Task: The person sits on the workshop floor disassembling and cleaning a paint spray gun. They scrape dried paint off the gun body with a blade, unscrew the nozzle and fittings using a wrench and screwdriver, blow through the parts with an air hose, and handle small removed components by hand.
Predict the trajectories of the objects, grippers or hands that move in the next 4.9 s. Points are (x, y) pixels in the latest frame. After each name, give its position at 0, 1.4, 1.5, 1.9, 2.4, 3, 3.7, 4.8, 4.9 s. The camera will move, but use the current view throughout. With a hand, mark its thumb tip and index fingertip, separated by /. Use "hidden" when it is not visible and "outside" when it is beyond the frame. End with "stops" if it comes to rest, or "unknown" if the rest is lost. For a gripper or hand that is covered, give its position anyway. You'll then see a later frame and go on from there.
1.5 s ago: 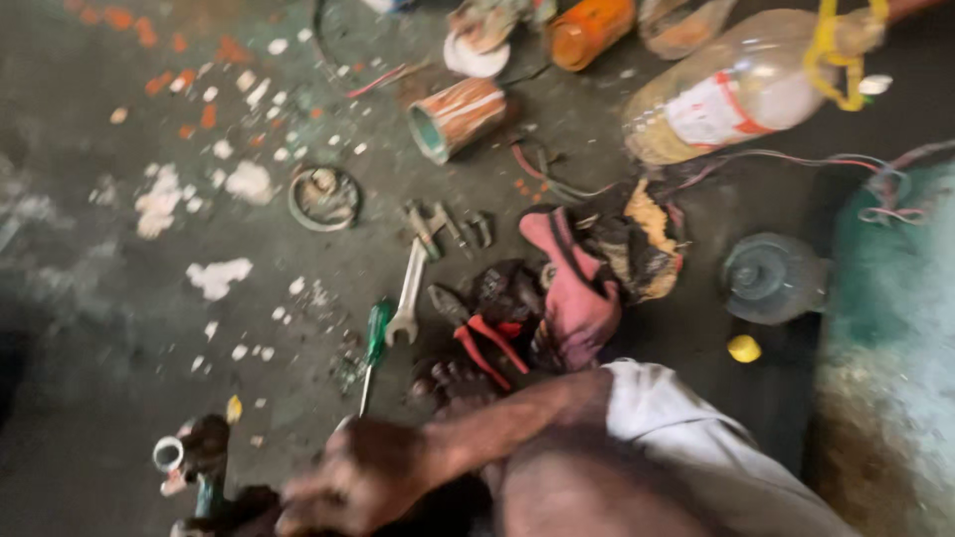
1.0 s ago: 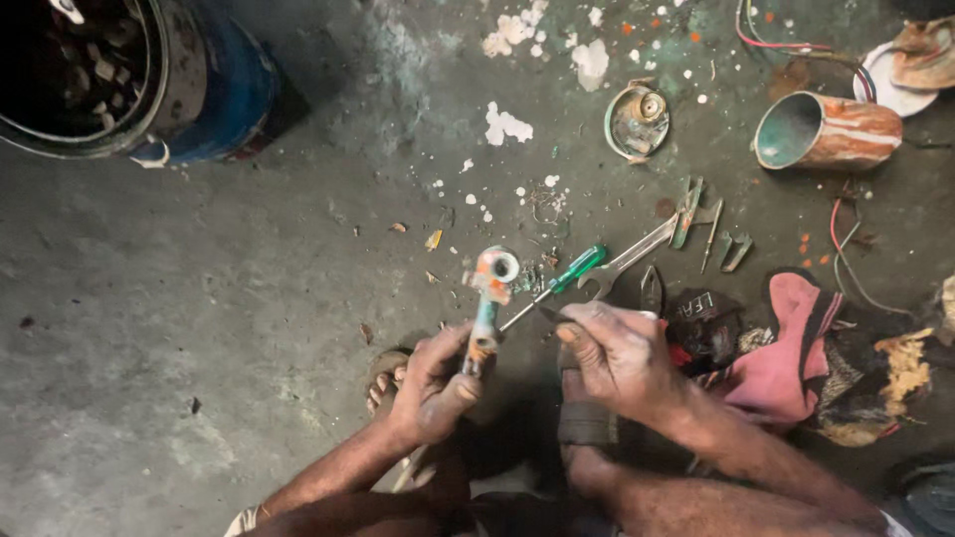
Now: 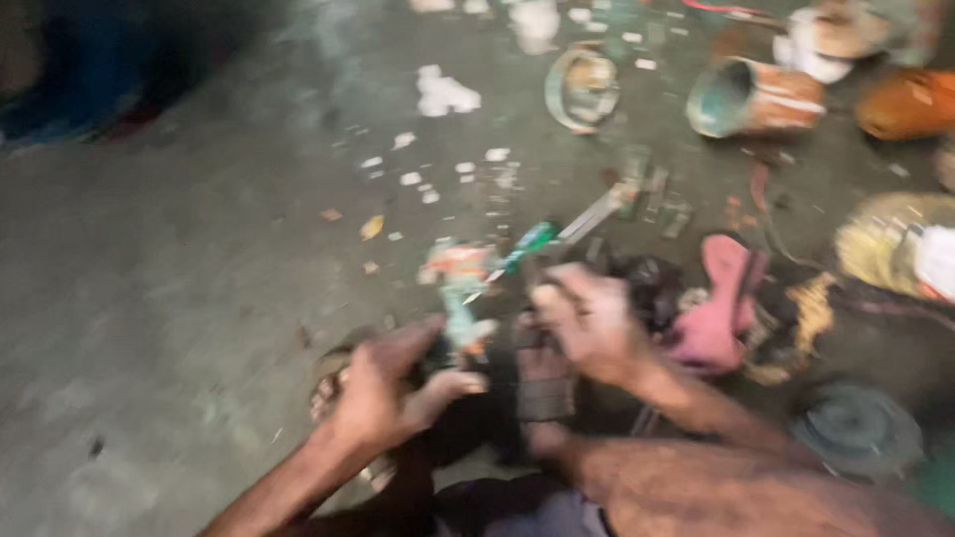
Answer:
paint-crusted spray gun body with air hose: (460, 306) (488, 374) (489, 377) (492, 402) (512, 462) (520, 494) (486, 442) (478, 474) (482, 481)
flat metal scraper blade: (537, 273) (544, 324) (544, 327) (554, 336) (566, 355) (581, 367) (561, 367) (559, 397) (565, 367)
left hand: (467, 385)/(438, 322) (423, 417)/(448, 365) (420, 423)/(450, 368) (419, 444)/(453, 392) (443, 469)/(465, 435) (456, 485)/(484, 455) (432, 427)/(436, 408) (409, 506)/(427, 459) (403, 510)/(426, 460)
right hand: (541, 297)/(534, 291) (552, 336)/(545, 316) (547, 343)/(542, 310) (567, 394)/(564, 320) (571, 448)/(549, 384) (573, 478)/(561, 409) (549, 399)/(530, 366) (535, 490)/(544, 427) (547, 473)/(542, 394)

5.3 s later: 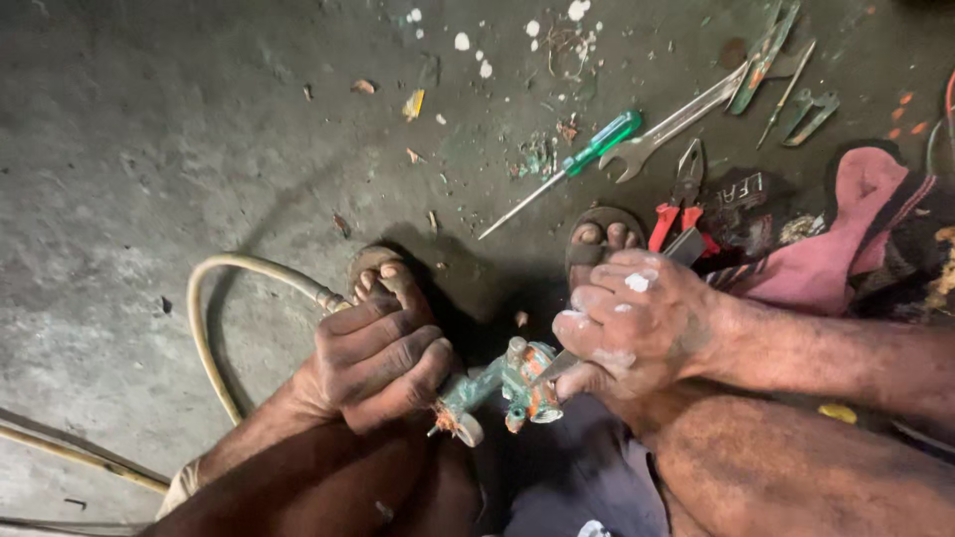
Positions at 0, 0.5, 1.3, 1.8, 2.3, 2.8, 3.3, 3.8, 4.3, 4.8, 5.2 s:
paint-crusted spray gun body with air hose: (495, 383) (483, 368) (487, 369) (462, 346) (468, 350) (508, 350) (495, 333) (503, 335) (454, 310) (454, 313) (468, 322)
flat metal scraper blade: (615, 309) (625, 268) (635, 276) (640, 242) (653, 243) (650, 259) (580, 311) (624, 313) (619, 256) (700, 212) (662, 226)
left hand: (444, 372)/(452, 340) (435, 346)/(432, 332) (437, 341)/(433, 339) (422, 334)/(417, 318) (430, 335)/(425, 319) (454, 343)/(460, 324) (445, 327)/(449, 307) (454, 321)/(462, 306) (449, 336)/(440, 303) (457, 343)/(451, 297) (472, 354)/(465, 315)
right hand: (558, 399)/(597, 333) (546, 367)/(597, 298) (556, 379)/(607, 311) (532, 334)/(608, 283) (540, 336)/(611, 287) (574, 323)/(599, 284) (565, 328)/(576, 299) (569, 372)/(602, 284) (585, 258)/(571, 243) (557, 343)/(516, 230) (549, 327)/(519, 243)

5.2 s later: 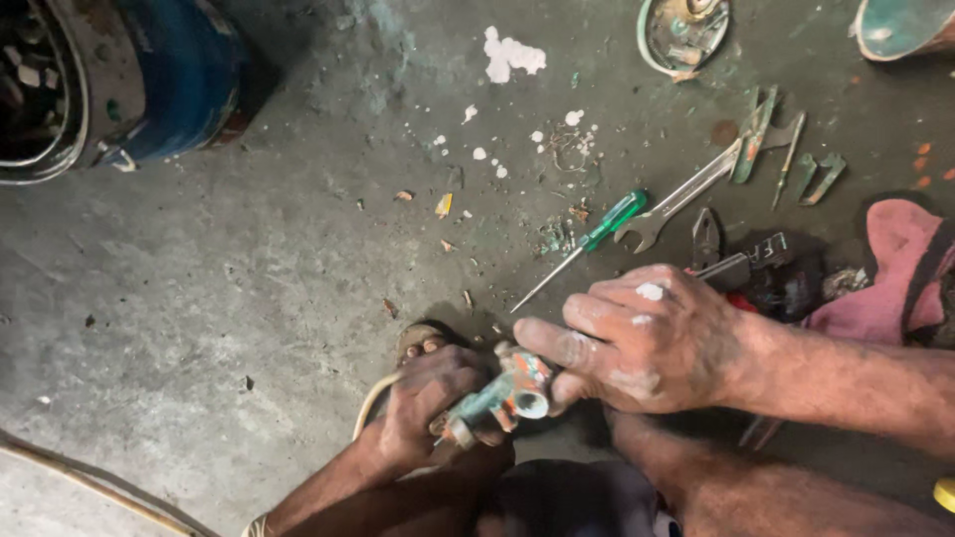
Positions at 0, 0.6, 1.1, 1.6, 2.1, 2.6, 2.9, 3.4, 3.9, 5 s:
paint-crusted spray gun body with air hose: (492, 395) (504, 416) (479, 396) (488, 407) (485, 400) (483, 388) (473, 393) (474, 400) (482, 394) (492, 384)
flat metal scraper blade: (649, 303) (648, 315) (672, 305) (667, 307) (656, 310) (636, 326) (608, 342) (620, 351) (627, 331) (621, 344)
left hand: (498, 425)/(487, 388) (486, 449)/(485, 416) (483, 429)/(479, 402) (482, 441)/(481, 398) (484, 431)/(480, 396) (488, 416)/(474, 391) (485, 409)/(477, 378) (484, 425)/(471, 401) (486, 417)/(473, 387) (480, 403)/(471, 375)
right hand: (559, 398)/(521, 326) (574, 426)/(540, 364) (542, 387)/(539, 329) (553, 404)/(542, 337) (549, 395)/(563, 347) (538, 378)/(544, 340) (527, 378)/(530, 345) (524, 402)/(525, 375) (524, 395)/(526, 327) (502, 423)/(539, 347)

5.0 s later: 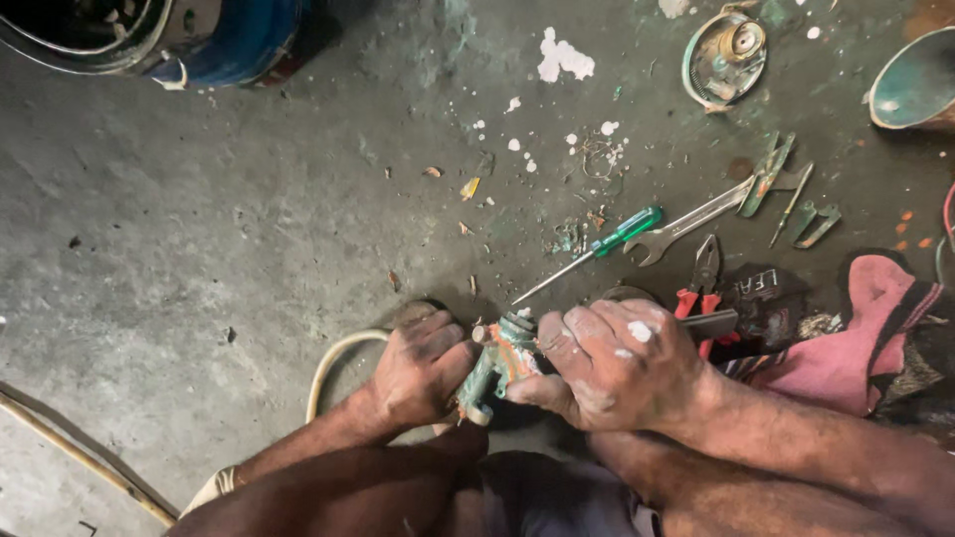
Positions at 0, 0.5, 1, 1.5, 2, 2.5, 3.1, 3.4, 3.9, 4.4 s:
paint-crusted spray gun body with air hose: (492, 365) (499, 387) (491, 365) (455, 356) (449, 302) (475, 301) (541, 381) (557, 387) (558, 377) (534, 342)
flat metal scraper blade: (634, 336) (617, 355) (574, 357) (590, 337) (565, 347) (638, 286) (639, 322) (663, 352) (658, 326) (585, 331)
left hand: (477, 382)/(474, 353) (471, 391)/(472, 365) (469, 386)/(470, 346) (461, 394)/(444, 371) (407, 325)/(458, 349) (441, 315)/(471, 337) (505, 378)/(511, 356) (532, 389)/(530, 387) (532, 376)/(523, 396) (529, 371)/(520, 376)
right hand: (511, 394)/(555, 329) (559, 451)/(592, 345) (512, 394)/(566, 365) (571, 308)/(586, 331) (534, 360)/(561, 331) (626, 302)/(619, 271) (582, 436)/(590, 331) (605, 434)/(636, 393) (601, 364)/(592, 335) (585, 345)/(581, 334)

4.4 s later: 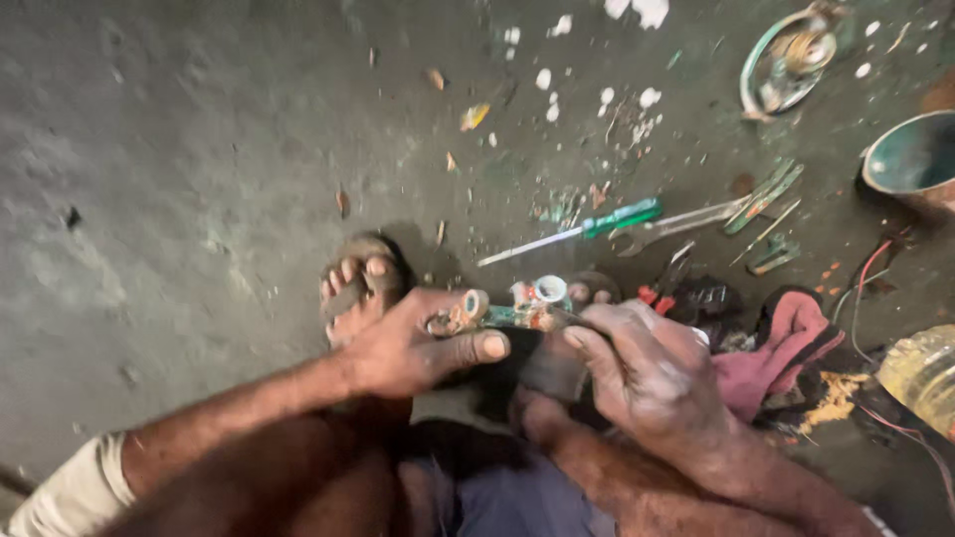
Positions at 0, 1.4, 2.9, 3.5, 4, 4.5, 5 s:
paint-crusted spray gun body with air hose: (507, 313) (519, 282) (492, 310) (488, 292) (489, 277) (511, 291) (515, 320)
flat metal scraper blade: (582, 321) (592, 293) (575, 341) (600, 314) (670, 304) (582, 312) (567, 340)
left hand: (501, 346)/(480, 346) (517, 351)/(490, 317) (461, 362)/(472, 318) (486, 367)/(481, 302) (492, 336)/(464, 304) (485, 352)/(484, 306) (477, 368)/(473, 336)
right hand: (576, 334)/(579, 323) (563, 325)/(614, 284) (589, 355)/(601, 336) (602, 348)/(608, 326) (652, 312)/(656, 292) (590, 326)/(609, 288) (564, 366)/(571, 345)

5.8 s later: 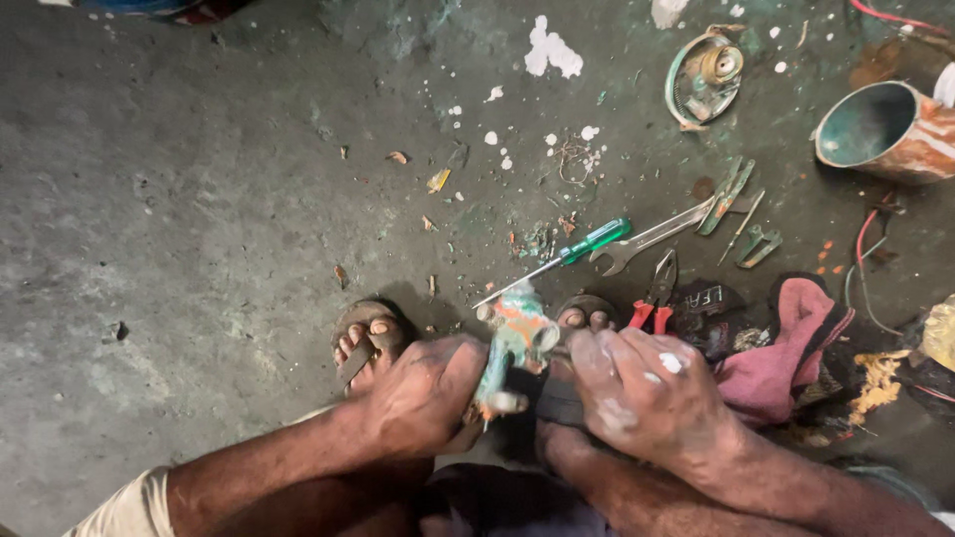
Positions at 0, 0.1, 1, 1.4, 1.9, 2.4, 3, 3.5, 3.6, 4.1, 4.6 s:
paint-crusted spray gun body with air hose: (506, 348) (502, 347) (492, 372) (498, 362) (495, 337) (498, 313) (525, 322) (528, 317) (527, 315) (538, 320) (558, 319)
flat metal scraper blade: (567, 355) (561, 356) (551, 386) (543, 377) (536, 342) (616, 301) (621, 310) (602, 316) (597, 337) (581, 335) (572, 347)
left hand: (477, 409)/(470, 373) (480, 407)/(469, 375) (474, 424)/(474, 399) (466, 418)/(465, 389) (479, 396)/(462, 362) (493, 392)/(497, 342) (514, 389)/(529, 356) (537, 385)/(525, 347) (537, 382)/(522, 352) (521, 382)/(526, 350) (525, 399)/(520, 332)
right hand: (573, 368)/(580, 335) (571, 377)/(575, 345) (566, 414)/(567, 376) (528, 413)/(541, 388) (520, 357)/(556, 353) (589, 334)/(597, 337) (573, 344)/(582, 316) (606, 330)/(598, 314) (608, 349)/(595, 321) (572, 346)/(579, 342) (581, 329)/(589, 311)

